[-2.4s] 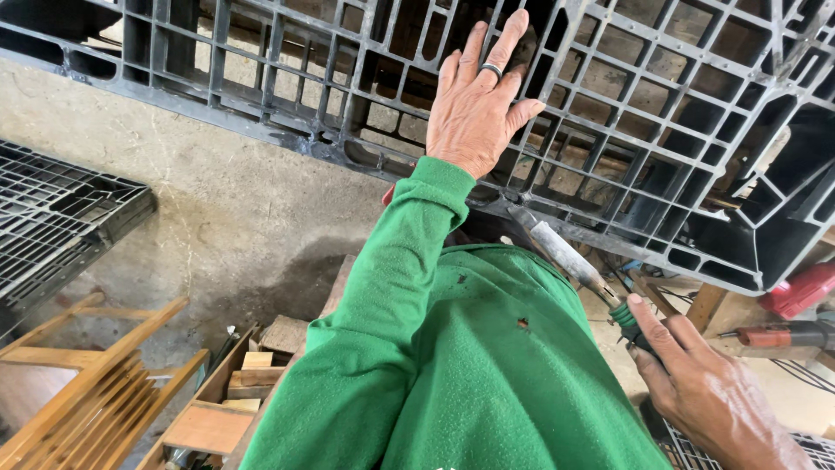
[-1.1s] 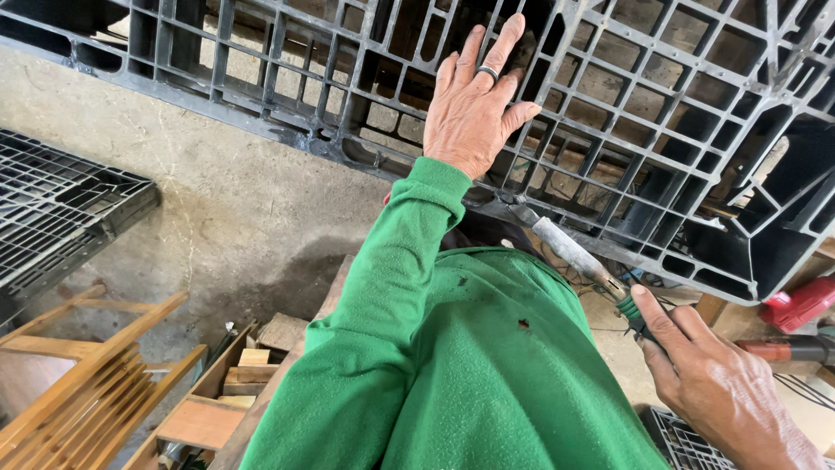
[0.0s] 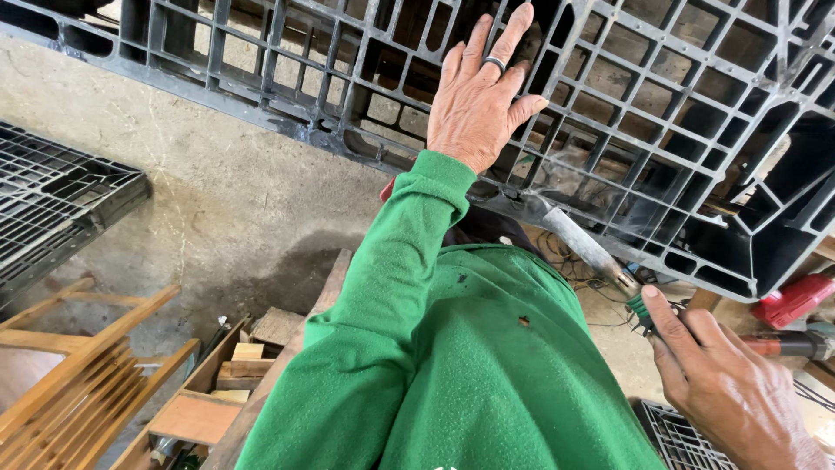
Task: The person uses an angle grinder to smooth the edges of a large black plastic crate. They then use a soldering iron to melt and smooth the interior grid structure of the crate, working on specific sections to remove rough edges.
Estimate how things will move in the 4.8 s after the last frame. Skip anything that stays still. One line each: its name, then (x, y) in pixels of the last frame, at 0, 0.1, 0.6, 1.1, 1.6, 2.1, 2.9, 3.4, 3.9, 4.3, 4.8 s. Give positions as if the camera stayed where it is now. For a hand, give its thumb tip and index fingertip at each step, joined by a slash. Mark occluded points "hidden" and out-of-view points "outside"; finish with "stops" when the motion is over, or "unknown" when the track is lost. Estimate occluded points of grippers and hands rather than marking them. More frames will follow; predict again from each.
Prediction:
green-handled soldering iron: (618, 277) (617, 278) (606, 281) (612, 281) (592, 286) (558, 287) (530, 306) (501, 306) (497, 319) (476, 313) (460, 284)
left hand: (544, 97)/(516, 71) (544, 97)/(516, 70) (542, 98)/(516, 67) (542, 98)/(516, 66) (537, 94)/(511, 64) (519, 97)/(496, 71) (498, 95)/(478, 68) (500, 97)/(477, 71) (502, 94)/(482, 68) (500, 91)/(480, 68) (469, 139)/(497, 64)
right hand: (656, 352)/(650, 292) (657, 351)/(649, 291) (643, 358)/(642, 290) (650, 368)/(646, 296) (623, 365)/(631, 297) (574, 365)/(591, 301) (540, 385)/(565, 325) (494, 385)/(531, 330) (459, 381)/(508, 355) (427, 370)/(479, 346) (412, 334)/(462, 314)

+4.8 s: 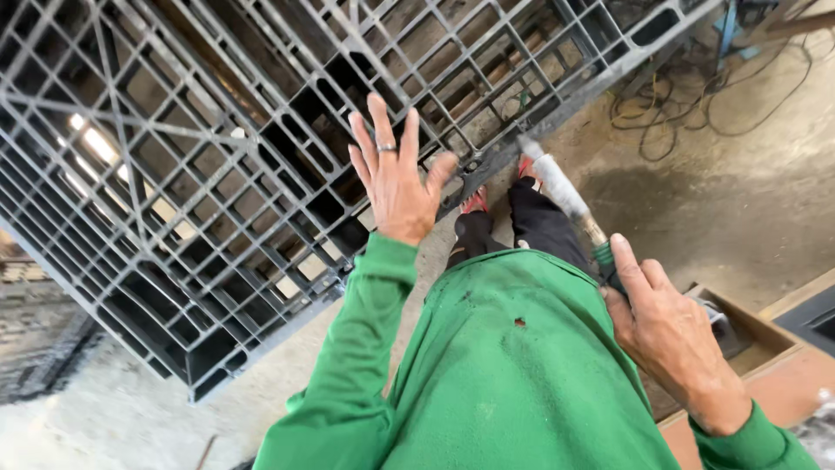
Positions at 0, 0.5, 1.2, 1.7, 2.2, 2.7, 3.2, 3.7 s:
green-handled soldering iron: (588, 226) (572, 232) (577, 219) (580, 217) (577, 224) (588, 221) (571, 223) (566, 210)
left hand: (456, 162)/(410, 114) (477, 207)/(427, 122) (437, 66)/(418, 26) (441, 53)/(421, 19) (440, 52)/(420, 20) (440, 53)/(417, 23) (438, 53)/(415, 23) (433, 53)/(409, 24)
right hand: (608, 299)/(622, 241) (580, 297)/(601, 243) (588, 289)/(608, 228) (593, 288)/(614, 224) (585, 296)/(604, 237) (589, 290)/(612, 233) (588, 285)/(607, 224) (585, 273)/(598, 211)

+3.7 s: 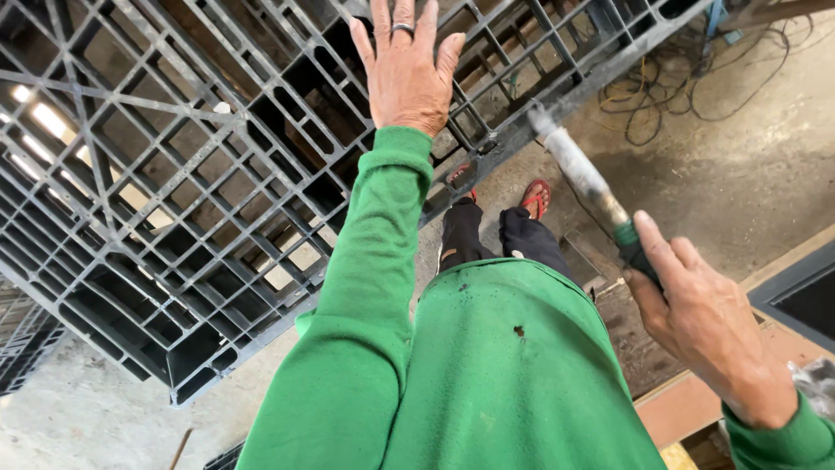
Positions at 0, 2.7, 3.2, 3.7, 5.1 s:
green-handled soldering iron: (609, 208) (521, 145) (536, 145) (559, 194) (401, 298)
right hand: (631, 274)/(645, 208) (580, 157)/(561, 118) (601, 164)/(588, 123) (629, 235)/(590, 167) (439, 353)/(426, 301)

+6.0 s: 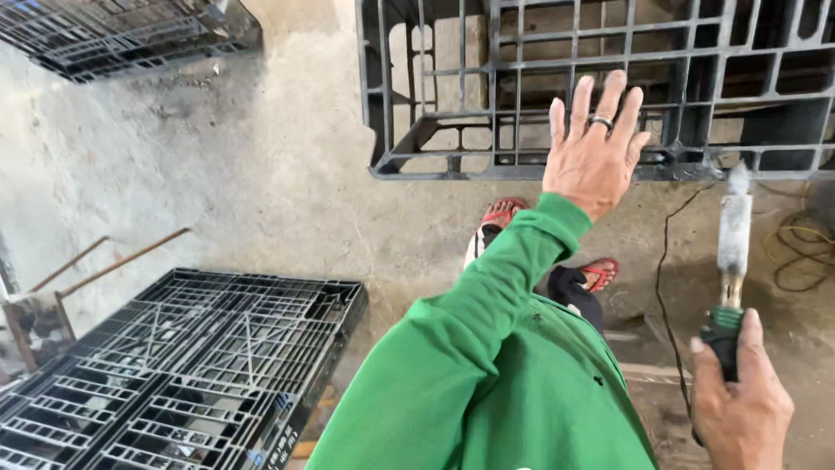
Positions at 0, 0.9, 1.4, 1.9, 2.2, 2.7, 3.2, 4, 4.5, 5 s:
green-handled soldering iron: (731, 283) (679, 271) (674, 262) (630, 272) (626, 271) (652, 250) outside outside outside outside
left hand: (648, 133)/(640, 86) (620, 121)/(621, 80) (621, 118)/(622, 77) (626, 127)/(629, 87) (631, 127)/(636, 86) (671, 109)/(676, 62) (681, 86)/(693, 38) outside outside outside
right hand: (699, 342)/(754, 315) (681, 343)/(729, 303) (669, 331)/(723, 295) (632, 331)/(691, 297) (625, 328)/(684, 295) (646, 324)/(710, 293) outside unknown

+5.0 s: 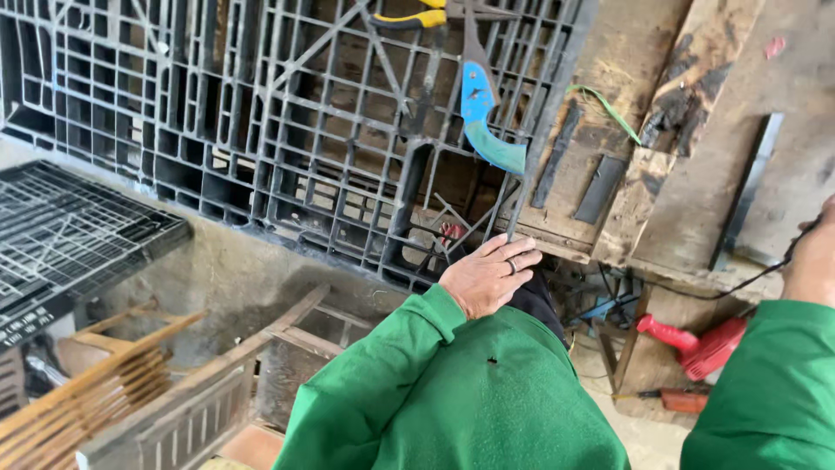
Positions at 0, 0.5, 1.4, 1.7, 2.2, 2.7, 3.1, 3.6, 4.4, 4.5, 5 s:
small blue-handled saw: (476, 94) (462, 104) (745, 227) (756, 220) (778, 211) (774, 242) stops
yellow and black long-nose pliers: (433, 10) (433, 10) (615, 172) (714, 226) (750, 200) (742, 216) stops
branched dark plastic grid piece: (457, 231) (457, 231) (457, 231) (457, 231) (457, 231) (457, 231) (485, 245) (479, 256) (475, 241) (475, 241) (475, 231)
left hand: (511, 292)/(530, 275) (493, 192)/(508, 141) (598, 194)/(582, 168) (731, 233)/(694, 217) (761, 227)/(738, 188) (494, 248)/(501, 234) (473, 237)/(486, 222) (468, 253)/(464, 251) (461, 253)/(468, 249) (462, 251)/(472, 245) (463, 236)/(475, 222)
right hand: (833, 214)/(823, 215) (625, 217)/(657, 186) (695, 270)/(726, 253) (714, 264)/(748, 244) (746, 265)/(775, 242) (605, 303)/(600, 288) (491, 292)/(493, 274) (491, 260)/(509, 244) (488, 230)/(503, 210) (491, 230)/(507, 210) (494, 211)/(507, 198)

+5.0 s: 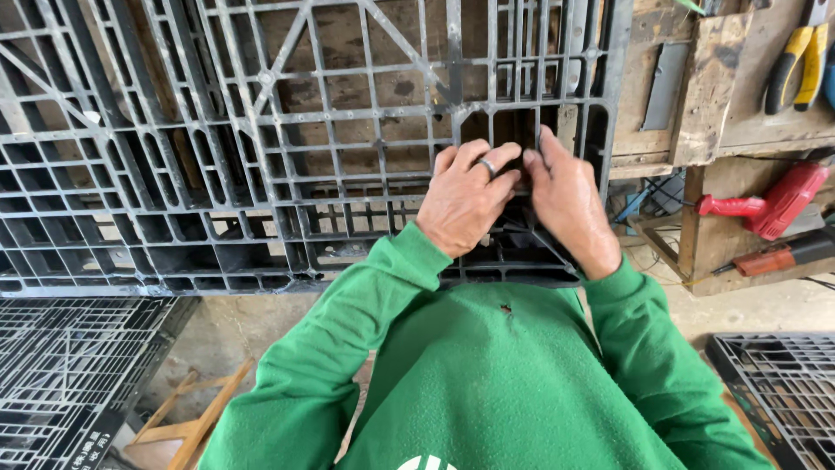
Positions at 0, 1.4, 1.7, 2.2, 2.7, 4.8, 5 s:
green-handled soldering iron: hidden hidden hidden hidden hidden outside (807, 121)
branched dark plastic grid piece: (524, 187) (531, 196) (533, 192) (531, 171) (538, 178) (512, 168) (509, 161)
left hand: (506, 194)/(516, 174) (493, 229)/(494, 224) (536, 233)/(509, 229) (528, 208)/(513, 206) (532, 161)/(517, 153) (516, 159)/(513, 180) (514, 160)/(512, 179)
right hand: (530, 150)/(537, 128) (535, 115)/(528, 138) (532, 113)/(530, 138) (532, 102)/(529, 125) (527, 108)/(531, 126) outside (804, 196)/(795, 166)

